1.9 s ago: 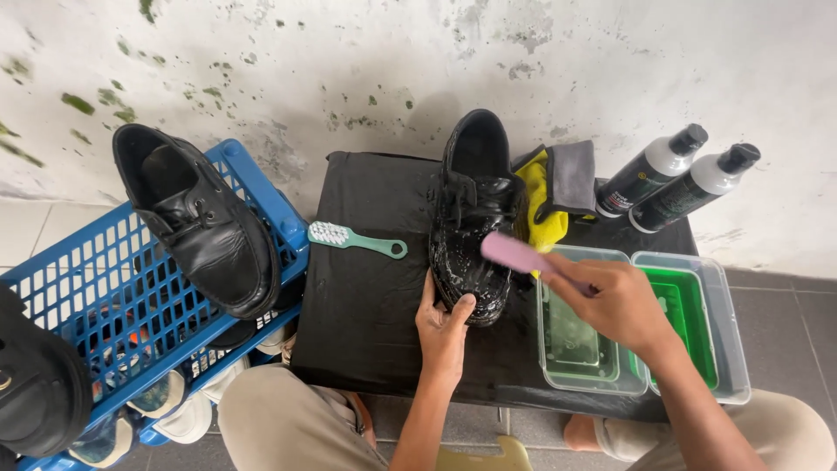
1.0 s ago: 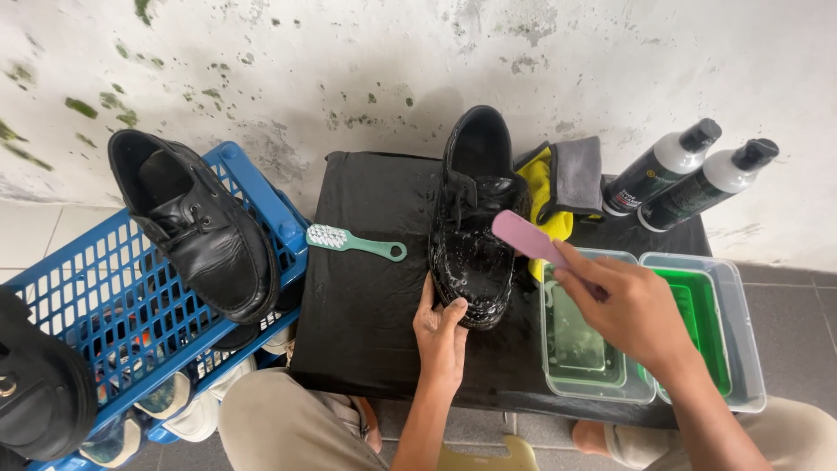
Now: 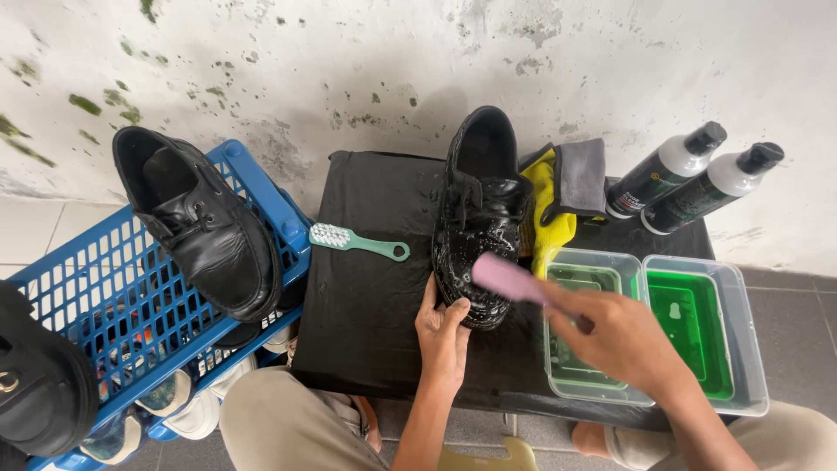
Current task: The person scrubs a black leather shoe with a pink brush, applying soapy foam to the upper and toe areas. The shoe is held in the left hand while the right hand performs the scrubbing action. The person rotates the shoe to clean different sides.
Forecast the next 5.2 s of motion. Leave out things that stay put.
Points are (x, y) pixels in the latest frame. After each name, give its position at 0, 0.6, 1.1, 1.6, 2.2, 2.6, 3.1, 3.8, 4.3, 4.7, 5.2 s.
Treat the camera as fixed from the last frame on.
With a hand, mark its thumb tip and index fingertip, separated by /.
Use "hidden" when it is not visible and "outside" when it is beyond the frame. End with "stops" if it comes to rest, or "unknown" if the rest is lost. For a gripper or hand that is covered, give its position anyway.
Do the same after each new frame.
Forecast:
pink scrub brush: (518, 284) (524, 265) (523, 256) (513, 261) (520, 264) (522, 287) (529, 263) (503, 282) (503, 281) (504, 275) (489, 291)
left hand: (467, 302)/(437, 268) (467, 301)/(441, 265) (468, 300)/(436, 262) (474, 295)/(432, 259) (473, 296)/(433, 260) (471, 299)/(436, 262) (471, 299)/(437, 261) (469, 300)/(436, 263) (468, 300)/(435, 264) (467, 305)/(432, 265) (443, 301)/(436, 266)
right hand: (549, 313)/(535, 286) (553, 302)/(545, 269) (549, 306)/(546, 257) (544, 295)/(534, 271) (548, 297)/(543, 272) (555, 322)/(540, 289) (557, 303)/(551, 275) (526, 322)/(525, 291) (527, 320)/(522, 286) (528, 307)/(523, 283) (517, 333)/(511, 300)

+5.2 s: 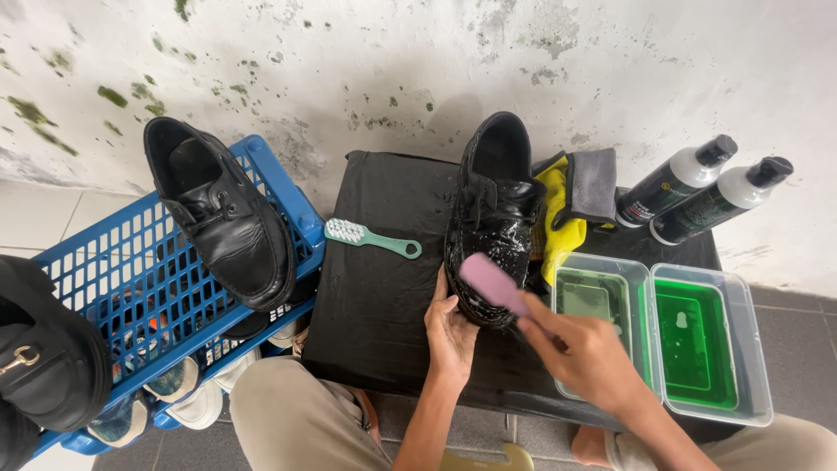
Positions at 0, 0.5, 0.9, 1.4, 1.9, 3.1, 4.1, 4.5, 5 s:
pink scrub brush: (501, 289) (531, 275) (520, 304) (547, 276) (518, 322) (546, 263) (537, 283) (525, 297) (514, 210)
left hand: (454, 298)/(447, 264) (478, 298)/(445, 264) (481, 298)/(446, 264) (475, 297)/(456, 264) (467, 299)/(453, 266) (461, 297)/(456, 264) (461, 298)/(455, 263) (469, 294)/(456, 262) (474, 292)/(454, 263)
right hand: (527, 330)/(522, 298) (558, 309)/(550, 277) (549, 338)/(532, 309) (577, 322)/(563, 290) (552, 341)/(538, 311) (576, 295)/(577, 273) (570, 324)/(562, 292) (556, 333)/(543, 297) (535, 249)/(539, 219)

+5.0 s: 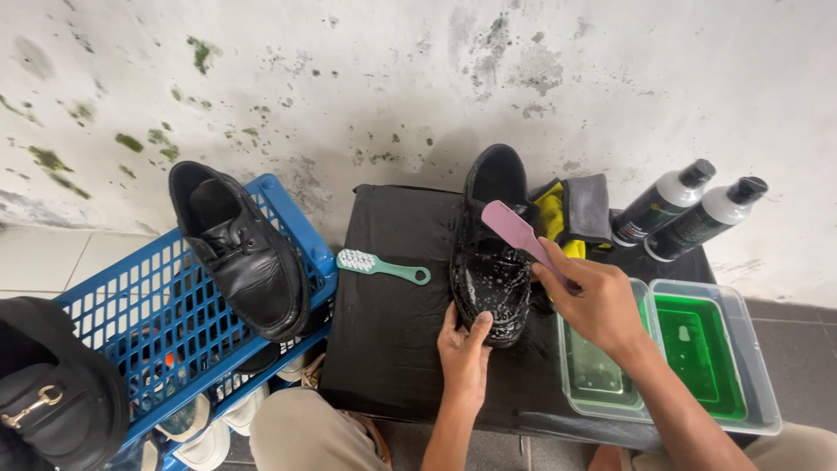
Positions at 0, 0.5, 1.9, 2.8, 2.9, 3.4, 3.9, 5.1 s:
black leather lace-up shoe: (492, 250) (489, 249) (487, 244) (490, 245) (489, 244) (486, 240) (473, 238) (484, 259)
pink scrub brush: (519, 235) (496, 225) (462, 204) (536, 163) (548, 159) (520, 187) (517, 173) (524, 217)
left hand: (486, 314)/(464, 288) (487, 316)/(467, 287) (487, 307)/(467, 280) (482, 309)/(465, 286) (476, 308)/(449, 284) (477, 308)/(445, 275) (466, 298)/(464, 292) (450, 306)/(459, 300)
right hand: (541, 271)/(542, 243) (515, 249)/(516, 229) (473, 202)/(468, 198) (559, 175)/(559, 170) (566, 176)/(562, 171) (526, 211)/(555, 250) (526, 201)/(524, 191) (545, 250)/(535, 231)

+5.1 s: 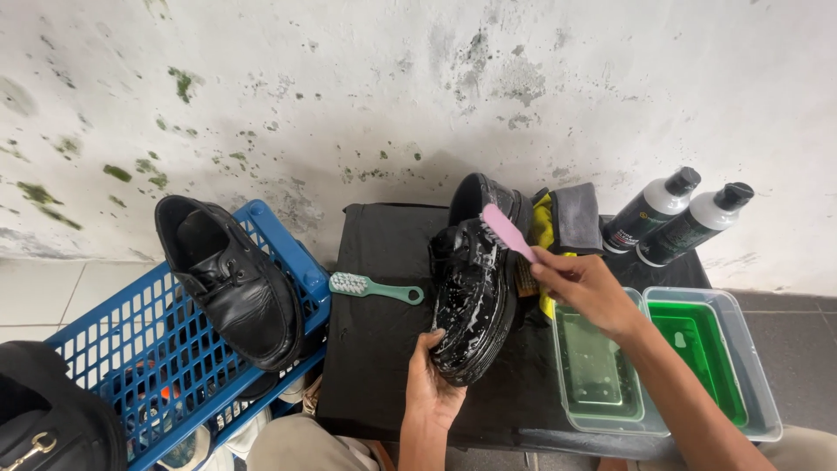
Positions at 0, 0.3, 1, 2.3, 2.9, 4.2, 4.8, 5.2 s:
pink scrub brush: (511, 237) (511, 233) (499, 260) (545, 219) (509, 304) (515, 384) (507, 338) (517, 313)
left hand: (443, 330)/(453, 323) (440, 328)/(451, 321) (444, 330)/(453, 323) (444, 330)/(449, 324) (443, 330)/(453, 323) (465, 333)/(462, 339) (458, 330)/(474, 330) (480, 337)/(476, 329)
right hand: (534, 270)/(524, 250) (530, 266)/(516, 248) (525, 292)/(508, 288) (569, 248)/(553, 230) (545, 323)/(522, 309) (548, 402)/(539, 377) (535, 366)/(534, 341) (545, 334)/(540, 320)

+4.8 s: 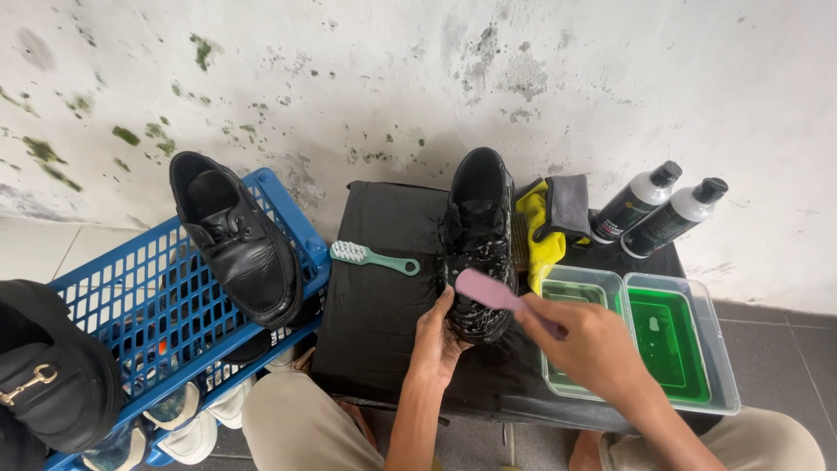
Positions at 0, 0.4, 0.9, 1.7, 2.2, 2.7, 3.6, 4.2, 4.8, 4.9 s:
black leather lace-up shoe: (479, 245) (483, 244) (484, 246) (480, 244) (480, 242) (479, 243) (481, 251) (481, 251) (462, 255) (470, 241)
pink scrub brush: (497, 294) (508, 272) (510, 295) (499, 275) (499, 263) (492, 283) (492, 285) (482, 295) (455, 234) (447, 257)
left hand: (451, 291)/(466, 295) (471, 302)/(467, 297) (472, 303)/(465, 290) (472, 299)/(467, 304) (472, 295)/(465, 287) (481, 293)/(464, 284) (475, 303)/(468, 292) stops
right hand: (522, 319)/(521, 299) (532, 292)/(529, 280) (546, 316)/(530, 298) (523, 280)/(520, 283) (519, 276)/(509, 254) (514, 296)/(501, 282) (504, 300)/(504, 271) (498, 313)/(499, 289) (466, 250)/(476, 227) (462, 279)/(467, 249)

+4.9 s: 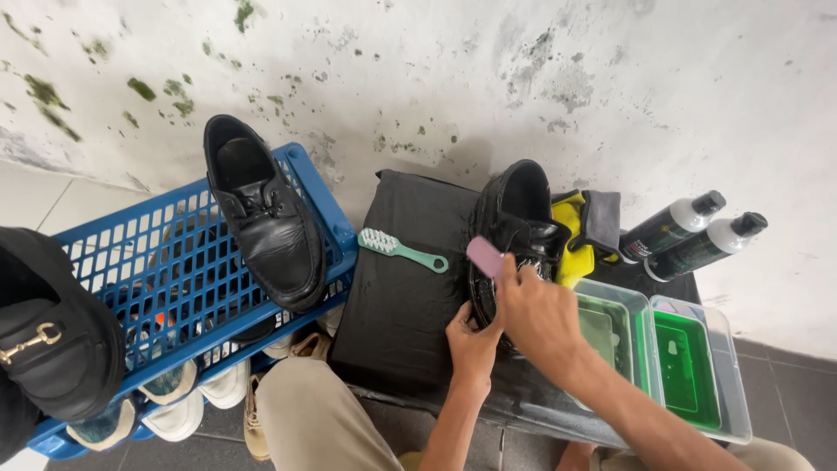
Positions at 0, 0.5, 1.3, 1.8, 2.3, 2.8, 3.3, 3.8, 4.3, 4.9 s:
black leather lace-up shoe: (514, 246) (505, 258) (509, 271) (510, 285) (514, 265) (516, 261) (513, 265) (515, 261) stops
pink scrub brush: (488, 259) (503, 237) (486, 224) (477, 264) (483, 191) (488, 172) (475, 238) (508, 153) (487, 187) (556, 178)
right hand: (501, 283)/(510, 254) (513, 256)/(522, 236) (516, 236)/(510, 230) (492, 267)/(517, 276) (503, 190)/(522, 203) (512, 170)/(525, 185) (508, 236)/(516, 239) (524, 157)/(549, 170) (496, 183)/(514, 179) (562, 182)/(568, 186)

